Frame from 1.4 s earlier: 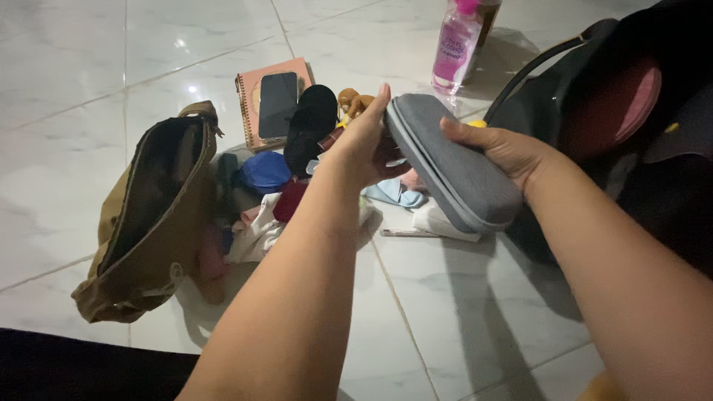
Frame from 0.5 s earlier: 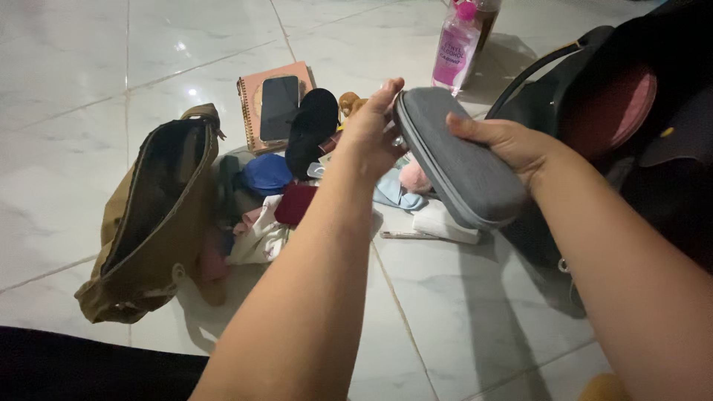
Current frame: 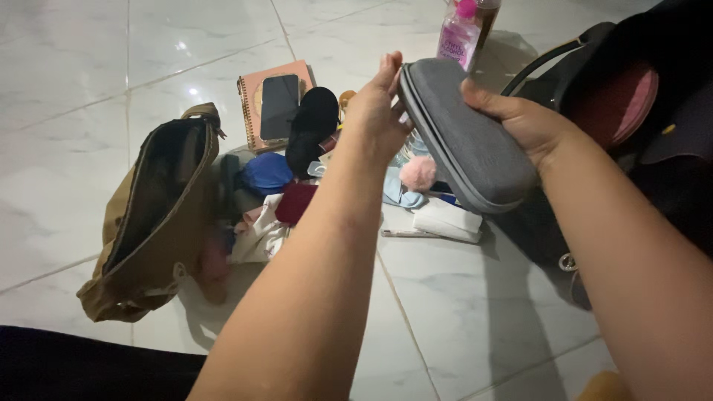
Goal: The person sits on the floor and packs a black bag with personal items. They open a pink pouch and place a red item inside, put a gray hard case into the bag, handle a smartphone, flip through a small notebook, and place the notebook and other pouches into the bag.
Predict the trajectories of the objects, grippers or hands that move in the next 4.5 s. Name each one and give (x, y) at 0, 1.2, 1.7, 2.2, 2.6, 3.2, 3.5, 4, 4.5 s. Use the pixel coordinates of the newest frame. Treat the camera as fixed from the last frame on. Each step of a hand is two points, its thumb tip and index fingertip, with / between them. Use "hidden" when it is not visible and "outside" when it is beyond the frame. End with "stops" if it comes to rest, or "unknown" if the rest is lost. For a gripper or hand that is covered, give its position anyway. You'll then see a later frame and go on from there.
gray hard zip case: (466, 136) (556, 78) (580, 41) (683, 60) (650, 77) hidden hidden hidden hidden
black tote bag: (618, 150) (618, 150) (618, 150) (631, 162) (623, 139) (630, 137) (626, 133) (609, 132) (594, 145)
left hand: (383, 55)/(403, 54) (476, 71)/(500, 74) (530, 93)/(542, 87) (535, 185)/(528, 154) (534, 118)/(532, 54) (551, 111)/(548, 39) (552, 113)/(540, 44) (550, 119)/(534, 52) (371, 115)/(372, 112)
right hand: (470, 80)/(445, 113) (645, 31)/(610, 58) (647, 15)/(608, 5) outside (655, 67)/(698, 76) (560, 102)/(580, 102) (555, 94)/(569, 92) (528, 112)/(534, 111) (528, 84)/(531, 94)

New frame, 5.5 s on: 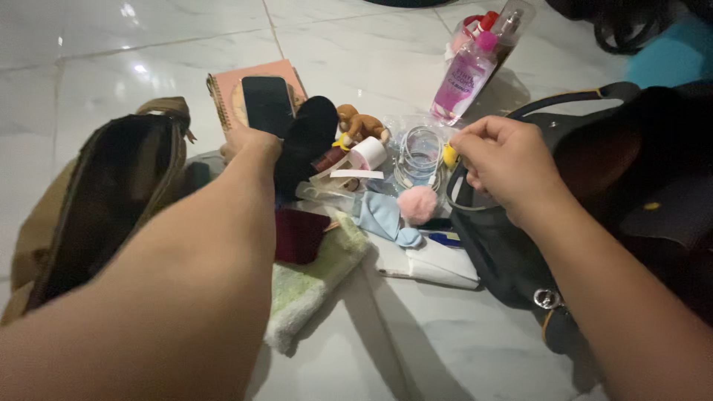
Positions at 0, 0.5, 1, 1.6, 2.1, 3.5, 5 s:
smartphone in clear case: (269, 107) (334, 87) (495, 181) (689, 234) (623, 244) outside outside
left hand: (276, 142)/(232, 125) (319, 104)/(312, 114) (396, 192)/(389, 174) (453, 117)/(461, 126) (419, 97)/(440, 124) (443, 136)/(454, 155) (442, 116)/(460, 137)
right hand: (451, 136)/(453, 143) (465, 133)/(461, 142) (526, 115)/(469, 119) (489, 119)/(468, 118) (495, 131)/(477, 120) (523, 187)/(501, 158) (530, 160)/(516, 163)

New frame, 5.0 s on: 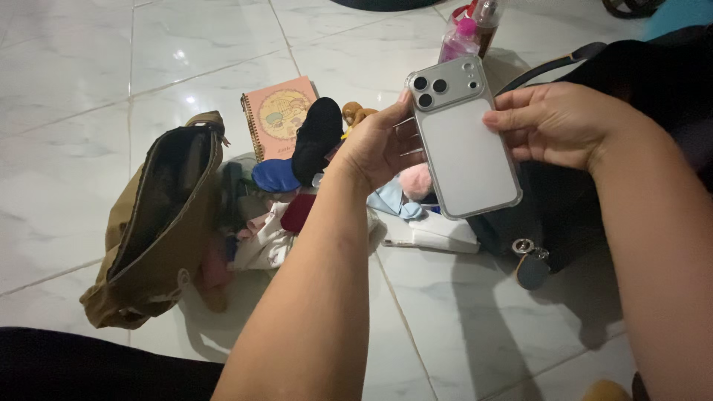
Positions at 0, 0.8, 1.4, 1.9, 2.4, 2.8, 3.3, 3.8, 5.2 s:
smartphone in clear case: (465, 138) (464, 135) (459, 133) (463, 130) (466, 135) (480, 127) (560, 100) (617, 129) (571, 188)
black tote bag: (602, 162) (602, 162) (602, 162) (602, 162) (602, 162) (602, 162) (602, 162) (619, 145) (599, 150)
left hand: (407, 90)/(431, 106) (405, 87)/(428, 104) (400, 85)/(423, 103) (419, 82)/(438, 106) (418, 84)/(423, 111) (414, 78)/(419, 102) (478, 71)/(483, 77) (476, 109)/(484, 67) (505, 128)/(513, 72)
right hand: (489, 113)/(483, 119) (486, 108)/(483, 116) (481, 107)/(473, 116) (451, 105)/(420, 130) (487, 80)/(421, 110) (517, 75)/(436, 90) (618, 57)/(526, 62) (684, 102)/(606, 95) (575, 177)/(584, 182)

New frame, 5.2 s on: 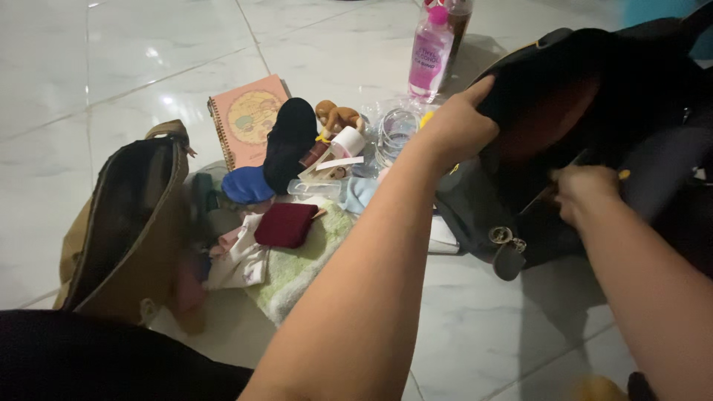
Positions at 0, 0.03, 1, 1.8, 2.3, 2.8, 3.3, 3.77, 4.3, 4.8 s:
pink spiral notebook: (252, 121) (252, 121) (252, 121) (252, 121) (245, 112) (241, 100) (273, 34) (379, 119) (373, 157) (361, 159)
left hand: (485, 128)/(492, 70) (484, 129)/(491, 72) (334, 123)/(333, 123) (265, 158)/(247, 161) (274, 143)/(224, 150) (264, 136)/(237, 138) (237, 75)/(254, 82) (287, 80)/(300, 97) (288, 81)/(296, 93) (321, 90)/(304, 95)
right hand: (557, 173)/(566, 177) (555, 174)/(565, 178) (628, 28)/(638, 8) (392, 134)/(388, 135) (399, 137)/(395, 138) (406, 140)/(402, 140) (406, 91)/(395, 107) (419, 114)/(407, 108) (411, 140)/(397, 140) (399, 137)/(390, 129)

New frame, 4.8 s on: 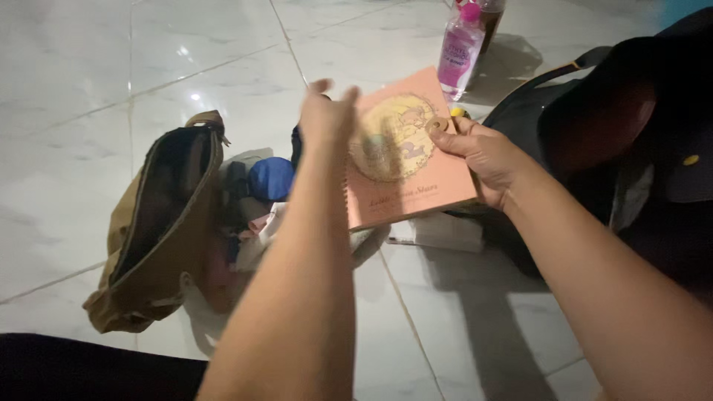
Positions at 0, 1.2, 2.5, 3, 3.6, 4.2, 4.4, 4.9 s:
pink spiral notebook: (401, 148) (396, 146) (406, 139) (417, 156) (413, 126) (395, 113) (370, 115) (380, 127)
black pen: hidden hidden hidden (252, 90) (289, 99) (295, 65) (270, 67) (282, 91)
left hand: (355, 83)/(337, 88) (298, 85)/(315, 87) (294, 81)/(303, 91) (206, 59)/(237, 56) (258, 57)/(282, 51) (316, 52)/(326, 78) (289, 55)/(298, 79) (300, 80)/(310, 99)
right hand: (434, 129)/(424, 122) (442, 144)/(423, 119) (456, 127)/(434, 107) (462, 137)/(435, 118) (466, 108)/(446, 98) (445, 98)/(430, 90) (445, 106)/(440, 111) (500, 63)/(480, 73)

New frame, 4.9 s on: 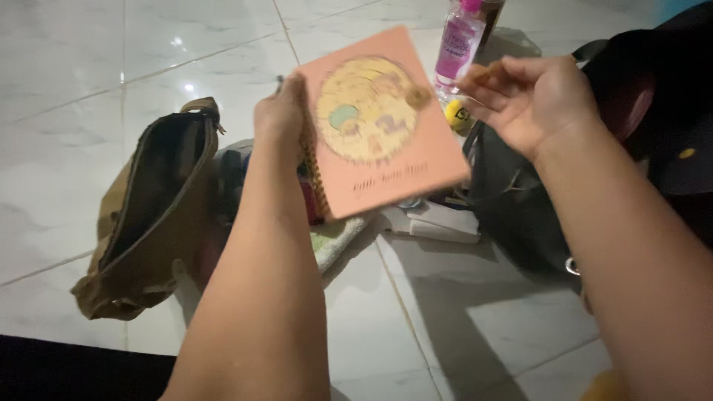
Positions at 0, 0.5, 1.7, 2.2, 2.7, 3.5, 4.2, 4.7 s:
pink spiral notebook: (379, 123) (384, 126) (410, 129) (400, 142) (394, 138) (385, 163) (387, 158) (378, 160)
black pen: (278, 85) (285, 91) hidden hidden (303, 76) (316, 158) (415, 112) (420, 111)
left hand: (297, 73)/(307, 93) (302, 85)/(312, 111) (397, 86)/(367, 108) (341, 68)/(347, 82) (325, 95)/(319, 106) (353, 175)/(319, 177) (454, 121)/(412, 136) (441, 125)/(416, 138)
right hand: (502, 58)/(481, 68) (483, 69)/(480, 74) (448, 85)/(424, 81) (484, 92)/(459, 101) (481, 87)/(463, 95) (469, 116)/(447, 123) (472, 108)/(448, 113) (465, 116)/(442, 117)

